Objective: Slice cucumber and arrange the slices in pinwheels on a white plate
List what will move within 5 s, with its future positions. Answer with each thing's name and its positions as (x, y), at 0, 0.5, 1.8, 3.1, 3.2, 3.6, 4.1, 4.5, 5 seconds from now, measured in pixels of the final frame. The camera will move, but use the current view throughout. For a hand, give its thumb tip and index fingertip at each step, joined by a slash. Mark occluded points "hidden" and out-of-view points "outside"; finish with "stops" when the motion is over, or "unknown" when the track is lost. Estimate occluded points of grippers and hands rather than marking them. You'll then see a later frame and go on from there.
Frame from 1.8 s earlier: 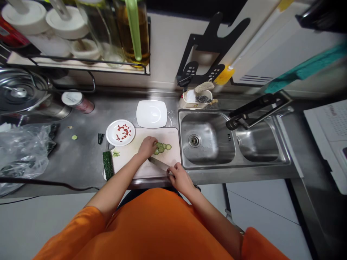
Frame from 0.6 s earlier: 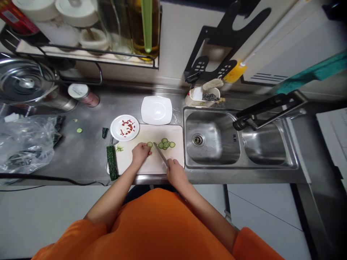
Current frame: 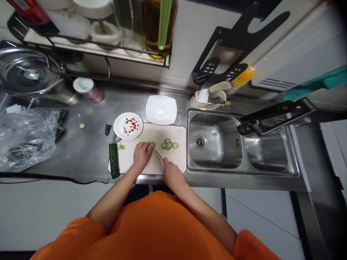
kitchen knife: (160, 155) (159, 155) (163, 162) (165, 165) (166, 165) (165, 162) (165, 161) (164, 159) (160, 156)
cucumber slice: (152, 144) (153, 144) (142, 144) (135, 143) stops
cucumber slice: hidden hidden hidden (169, 142) (169, 142) (152, 148) (153, 145) stops
left hand: (151, 147)/(151, 142) (151, 147)/(151, 142) (141, 143)/(140, 143) (168, 146)/(168, 145) (166, 145)/(166, 144) (151, 146)/(157, 146) (153, 148)/(150, 142) (152, 148)/(153, 143) (152, 148)/(152, 144)
right hand: (169, 168)/(164, 163) (168, 167)/(163, 163) (175, 178)/(169, 173) (174, 177)/(169, 173) (174, 177)/(169, 173) (173, 177)/(170, 171) (173, 176)/(170, 170) (173, 173)/(168, 168) (169, 168)/(164, 164)

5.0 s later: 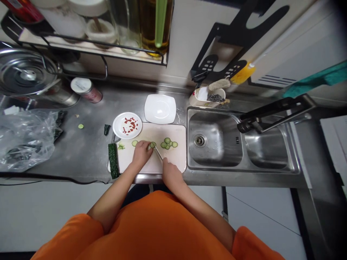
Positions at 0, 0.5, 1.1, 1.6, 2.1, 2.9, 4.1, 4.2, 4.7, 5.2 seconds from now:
kitchen knife: (160, 155) (159, 154) (163, 162) (164, 163) (165, 164) (165, 164) (158, 155) stops
cucumber slice: (153, 144) (153, 144) (153, 145) (135, 143) stops
cucumber slice: (163, 145) (163, 145) (163, 145) (163, 145) (163, 145) (159, 144) (152, 145) stops
left hand: (151, 147)/(152, 143) (151, 147)/(152, 143) (151, 145)/(151, 145) (132, 144)/(132, 142) (159, 145)/(160, 140) (158, 144)/(158, 144) (150, 147)/(151, 143) stops
right hand: (169, 167)/(164, 163) (167, 167)/(162, 163) (174, 178)/(169, 173) (174, 178)/(169, 172) (174, 177)/(169, 173) (175, 177)/(170, 172) (166, 169)/(162, 159) (165, 169)/(162, 159) (165, 169)/(161, 162) (166, 171)/(161, 166)

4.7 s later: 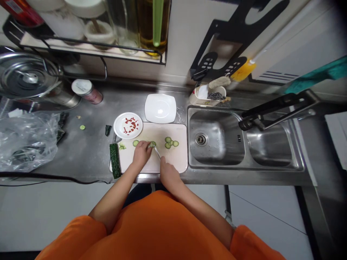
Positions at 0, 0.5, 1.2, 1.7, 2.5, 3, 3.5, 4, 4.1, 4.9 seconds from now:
kitchen knife: (159, 155) (159, 156) (163, 162) (164, 162) (165, 162) (165, 161) (163, 157) (161, 156) stops
cucumber slice: (153, 144) (153, 144) (138, 143) (137, 144) stops
cucumber slice: hidden hidden hidden hidden (168, 141) (154, 145) stops
left hand: (151, 146)/(151, 142) (151, 146)/(151, 142) (138, 143)/(136, 143) (142, 142)/(142, 140) (165, 141)/(166, 139) (151, 143)/(153, 143) (152, 147)/(152, 142) stops
right hand: (166, 168)/(162, 161) (167, 171)/(162, 165) (174, 177)/(168, 170) (174, 176)/(168, 171) (174, 175)/(169, 171) (176, 177)/(170, 169) (172, 170)/(167, 165) (170, 166)/(165, 163) stops

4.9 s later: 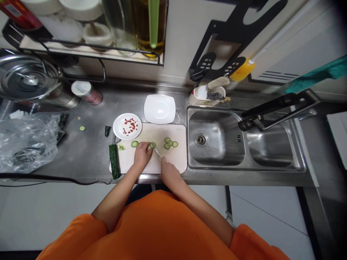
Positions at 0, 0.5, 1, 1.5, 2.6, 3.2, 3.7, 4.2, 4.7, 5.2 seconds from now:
kitchen knife: (159, 156) (164, 162) (164, 162) (164, 163) (164, 162) (163, 155) (161, 153) (161, 154) (161, 155) (164, 160)
cucumber slice: (152, 145) (153, 146) (135, 144) stops
cucumber slice: (168, 140) (168, 140) (168, 140) (168, 140) (154, 144) (154, 144) (153, 143) (154, 143) (154, 143) (151, 144)
left hand: (151, 147)/(151, 142) (151, 146)/(151, 146) (131, 145)/(131, 143) (158, 141)/(159, 137) (150, 142)/(152, 142) (151, 146)/(152, 141) (152, 145)/(152, 141) (151, 145)/(152, 141) (151, 146)/(152, 141) (148, 145)/(148, 143)
right hand: (167, 168)/(162, 164) (174, 177)/(168, 171) (175, 178)/(169, 170) (174, 177)/(169, 171) (175, 177)/(169, 171) (171, 167)/(166, 160) (169, 165)/(164, 160) (169, 165)/(164, 160) (169, 167)/(164, 163) (174, 174)/(169, 167)

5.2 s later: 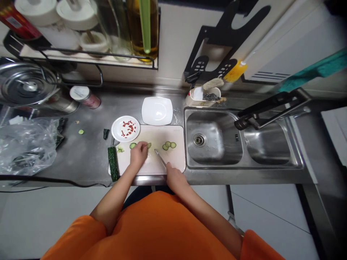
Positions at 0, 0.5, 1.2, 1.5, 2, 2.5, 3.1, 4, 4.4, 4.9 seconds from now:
kitchen knife: (163, 161) (163, 161) (164, 162) (164, 162) (163, 161) (163, 161) (159, 155) (158, 154) (160, 159) (163, 162)
cucumber slice: (149, 145) (133, 146) (133, 146) (133, 146) (133, 146) (133, 146) (133, 146) (133, 146) (133, 146) hidden
cucumber slice: (168, 144) (168, 144) (168, 144) (168, 144) (152, 145) (150, 144) (151, 145) (151, 144) (151, 145) (145, 145)
left hand: (146, 146)/(147, 145) (130, 147)/(130, 144) (165, 145)/(167, 143) (166, 145)/(168, 144) (149, 144)/(151, 144) (149, 147)/(149, 142) (149, 147)/(150, 142) (149, 147)/(150, 142) (149, 147)/(149, 143) (143, 146)/(142, 145)
right hand: (173, 174)/(168, 168) (172, 175)/(167, 168) (172, 174)/(167, 169) (172, 174)/(167, 168) (173, 174)/(168, 168) (173, 174)/(167, 169) (167, 165)/(162, 161) (165, 165)/(161, 161) (168, 172)/(164, 166) (173, 176)/(167, 170)

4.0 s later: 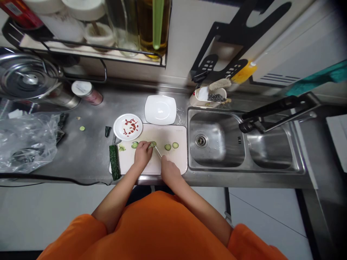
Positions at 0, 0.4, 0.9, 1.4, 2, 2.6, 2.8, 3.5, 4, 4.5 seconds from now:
kitchen knife: (160, 155) (162, 159) (164, 162) (164, 162) (165, 164) (164, 162) (164, 161) (160, 156) stops
cucumber slice: (153, 144) (153, 144) (147, 145) (135, 145) stops
cucumber slice: (168, 147) (168, 147) (168, 147) (168, 147) (168, 147) (153, 144) stops
left hand: (151, 147)/(152, 142) (151, 146)/(152, 142) (145, 145)/(144, 145) (133, 145)/(132, 144) (167, 147)/(167, 146) (152, 142)/(153, 143) (151, 145)/(152, 143) stops
right hand: (167, 166)/(163, 162) (170, 173)/(166, 166) (175, 177)/(169, 171) (174, 177)/(169, 170) (172, 175)/(168, 171) (174, 177)/(168, 171) (174, 177)/(169, 170) (169, 169)/(164, 164) (167, 168)/(163, 163) (165, 168)/(161, 163)

